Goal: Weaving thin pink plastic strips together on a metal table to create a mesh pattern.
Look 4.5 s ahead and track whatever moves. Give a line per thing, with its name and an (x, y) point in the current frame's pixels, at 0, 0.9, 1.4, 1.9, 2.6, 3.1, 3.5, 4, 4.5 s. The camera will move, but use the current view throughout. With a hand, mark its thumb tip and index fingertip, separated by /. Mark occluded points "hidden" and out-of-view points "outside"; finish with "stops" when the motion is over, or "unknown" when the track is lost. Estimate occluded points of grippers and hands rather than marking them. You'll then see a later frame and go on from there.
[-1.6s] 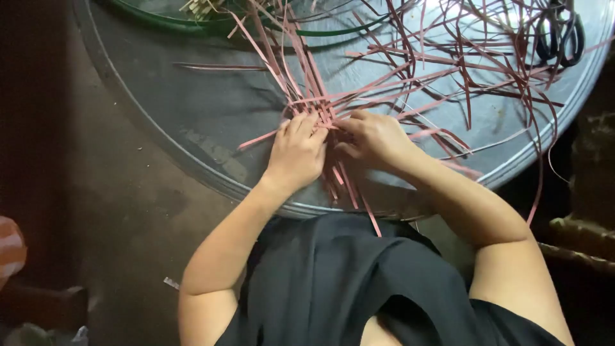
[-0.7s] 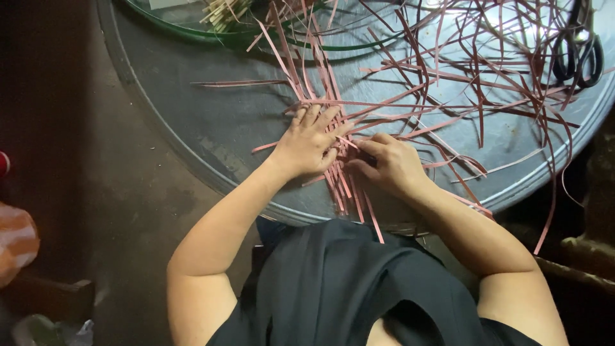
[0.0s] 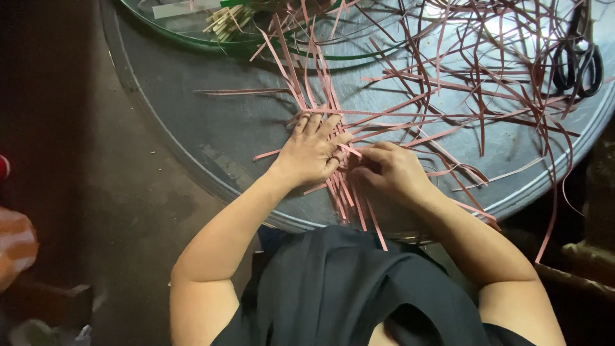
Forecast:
woven pink strip mesh: (330, 152) (338, 156) stops
thin pink plastic strip: (352, 151) (494, 185) (451, 155) (483, 228) (423, 197) (370, 203) (396, 178) (392, 164) (389, 184)
left hand: (340, 155)/(350, 134) (340, 156)/(337, 136) (335, 154)/(329, 150) (340, 153)/(337, 151) (326, 173)/(332, 168) (391, 209)/(394, 204) (387, 194)/(392, 181) (355, 171)/(354, 165) (353, 170)/(359, 160)
right hand: (354, 172)/(354, 152) (606, 263)/(587, 254) (469, 186)/(463, 182) outside (481, 183)/(485, 164) (387, 217)/(397, 197) (412, 198)/(408, 187) (406, 208)/(390, 187) (402, 198)/(393, 191)

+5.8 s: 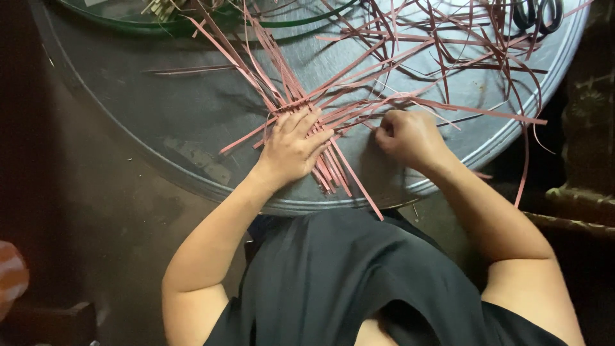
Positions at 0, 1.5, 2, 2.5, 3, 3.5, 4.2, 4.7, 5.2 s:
thin pink plastic strip: (374, 129) (356, 142) (355, 147) (373, 139) (371, 127) (356, 131) (367, 125) (354, 131) (355, 137)
right hand: (378, 132)/(385, 131) (362, 147)/(360, 143) (365, 154)/(358, 148) (382, 140)/(384, 135) (376, 131)/(375, 126) (358, 137)/(364, 134) (370, 131)/(370, 128) (356, 135)/(352, 134) (363, 140)/(355, 134)

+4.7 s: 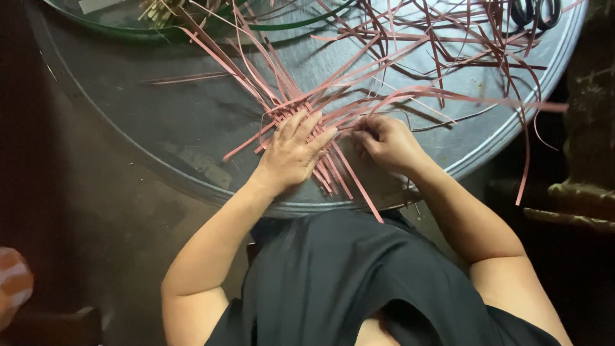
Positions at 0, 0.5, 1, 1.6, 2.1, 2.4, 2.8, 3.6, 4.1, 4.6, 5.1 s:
thin pink plastic strip: (353, 132) (354, 137) (350, 137) (353, 143) (352, 140) (352, 132) (355, 130) (365, 126) (362, 126) stops
left hand: (328, 154)/(337, 130) (329, 154)/(336, 128) (330, 153)/(331, 135) (326, 141)/(327, 136) (330, 143)/(329, 134) (333, 145)/(331, 137) (334, 131)/(333, 130) (350, 125)/(349, 117) (350, 120)/(349, 119) (338, 121)/(349, 121) (339, 120)/(352, 114)
right hand: (355, 136)/(351, 135) (361, 141)/(353, 135) (354, 138)/(355, 133) (357, 147)/(356, 139) (361, 145)/(357, 140) (357, 137)/(359, 132) (356, 135)/(362, 136) (371, 131)/(374, 132) (367, 131)/(371, 129) (362, 131)/(364, 125) (360, 131)/(364, 126)

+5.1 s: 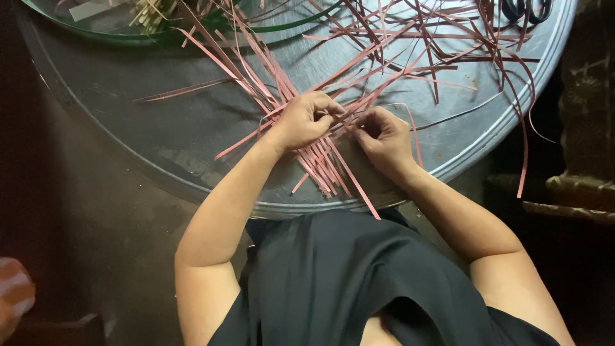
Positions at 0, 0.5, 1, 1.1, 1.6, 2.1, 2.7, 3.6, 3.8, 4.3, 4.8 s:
left hand: (331, 118)/(344, 112) (331, 115)/(337, 108) (321, 113)/(329, 109) (324, 112)/(328, 105) (331, 113)/(331, 113) (344, 110)/(340, 110) (340, 105)/(340, 106) (333, 104)/(339, 100) (338, 112)/(340, 108) (336, 116)/(337, 110) (337, 111)/(335, 109)
right hand: (353, 128)/(356, 123) (350, 129)/(356, 124) (347, 140)/(339, 118) (347, 140)/(336, 120) (350, 140)/(339, 122) (348, 138)/(339, 125) (361, 140)/(355, 128) (351, 136)/(350, 128) (354, 138)/(351, 128) (363, 136)/(357, 125) (362, 132)/(355, 123)

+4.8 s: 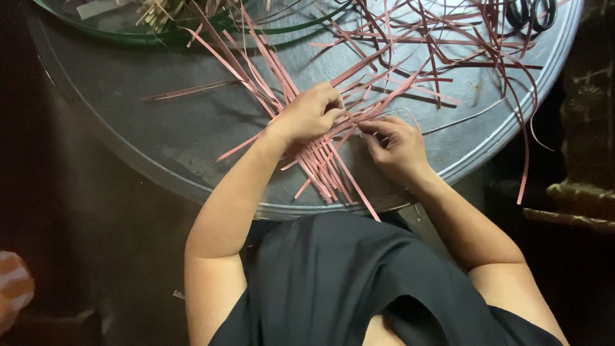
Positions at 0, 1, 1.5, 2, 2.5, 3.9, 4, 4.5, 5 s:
thin pink plastic strip: (357, 129) (355, 121) (347, 113) (341, 105) (342, 106) (350, 120) stops
left hand: (342, 114)/(340, 112) (345, 114)/(344, 110) (338, 94)/(339, 98) (329, 79)/(329, 77) (321, 102)/(319, 99) (305, 99)/(328, 96) (305, 100)/(328, 97) (302, 86)/(317, 81) (318, 79)/(323, 77)
right hand: (366, 135)/(360, 125) (365, 136)/(360, 119) (358, 136)/(355, 101) (356, 126)/(348, 106) (356, 132)/(349, 106) (362, 148)/(371, 133) (361, 146)/(364, 134) (355, 135)/(358, 129) (354, 133)/(356, 129)

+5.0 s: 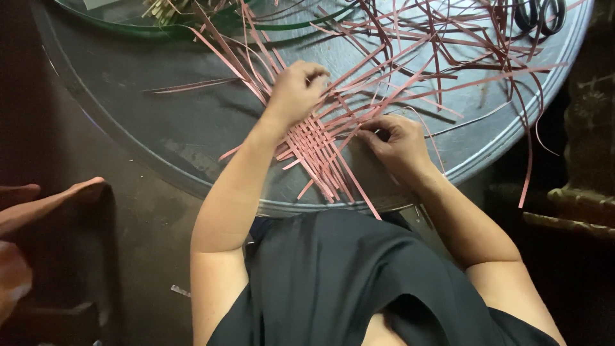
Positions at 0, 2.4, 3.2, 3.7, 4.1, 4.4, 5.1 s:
thin pink plastic strip: (355, 121) (353, 115) (361, 130) (358, 131) (351, 132) (347, 133) (342, 138)
right hand: (359, 133)/(361, 128) (358, 127)/(360, 120) (370, 149)/(370, 138) (369, 153)/(370, 133) (360, 142)/(359, 134) (356, 143)/(354, 131) (347, 144)/(347, 135)

